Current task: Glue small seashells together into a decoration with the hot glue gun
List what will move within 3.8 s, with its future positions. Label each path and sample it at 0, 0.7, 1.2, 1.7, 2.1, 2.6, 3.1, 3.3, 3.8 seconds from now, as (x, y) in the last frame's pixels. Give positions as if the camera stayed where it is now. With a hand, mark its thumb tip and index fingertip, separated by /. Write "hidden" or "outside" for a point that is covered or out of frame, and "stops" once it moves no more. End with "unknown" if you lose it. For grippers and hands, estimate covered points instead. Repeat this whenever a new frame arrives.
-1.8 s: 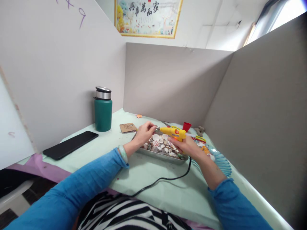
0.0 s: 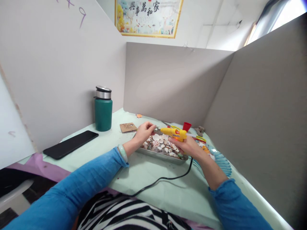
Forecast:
yellow hot glue gun: (177, 134) (167, 150) stops
small seashell cluster: (156, 130) (160, 131) (165, 134) stops
left hand: (155, 126)/(154, 128) (161, 130)/(158, 131) (165, 135)/(164, 135) (165, 137)/(163, 133) stops
right hand: (169, 139)/(172, 144) (170, 139)/(170, 138) (168, 137)/(167, 138) (171, 134)/(170, 137) (169, 136)/(168, 138) stops

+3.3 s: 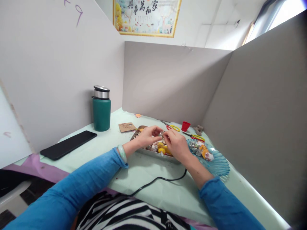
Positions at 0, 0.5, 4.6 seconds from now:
left hand: (162, 138)/(163, 133) (162, 138)/(162, 133) (158, 131)/(159, 126)
right hand: (165, 135)/(164, 138) (166, 136)/(164, 139) (151, 140)/(145, 138)

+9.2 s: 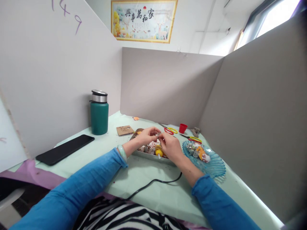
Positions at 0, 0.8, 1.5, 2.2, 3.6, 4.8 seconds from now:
left hand: (160, 138)/(161, 134) (159, 139)/(161, 134) (161, 140)/(161, 135) (159, 142)/(162, 135) (160, 142)/(162, 136) (156, 133)/(156, 128)
right hand: (161, 139)/(159, 139) (161, 139)/(159, 134) (161, 139)/(159, 137) (162, 138)/(161, 138) (161, 138)/(160, 139) (162, 140)/(164, 142)

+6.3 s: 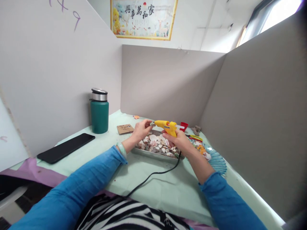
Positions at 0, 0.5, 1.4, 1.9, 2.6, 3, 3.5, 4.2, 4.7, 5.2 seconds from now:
right hand: (163, 134)/(163, 133) (163, 135)/(163, 135) (165, 136)/(170, 141) (166, 135)/(173, 141) (165, 135)/(171, 141) (165, 136)/(171, 141) (166, 136)/(172, 141) (165, 136)/(170, 140) (165, 137)/(169, 139) (165, 136)/(167, 137)

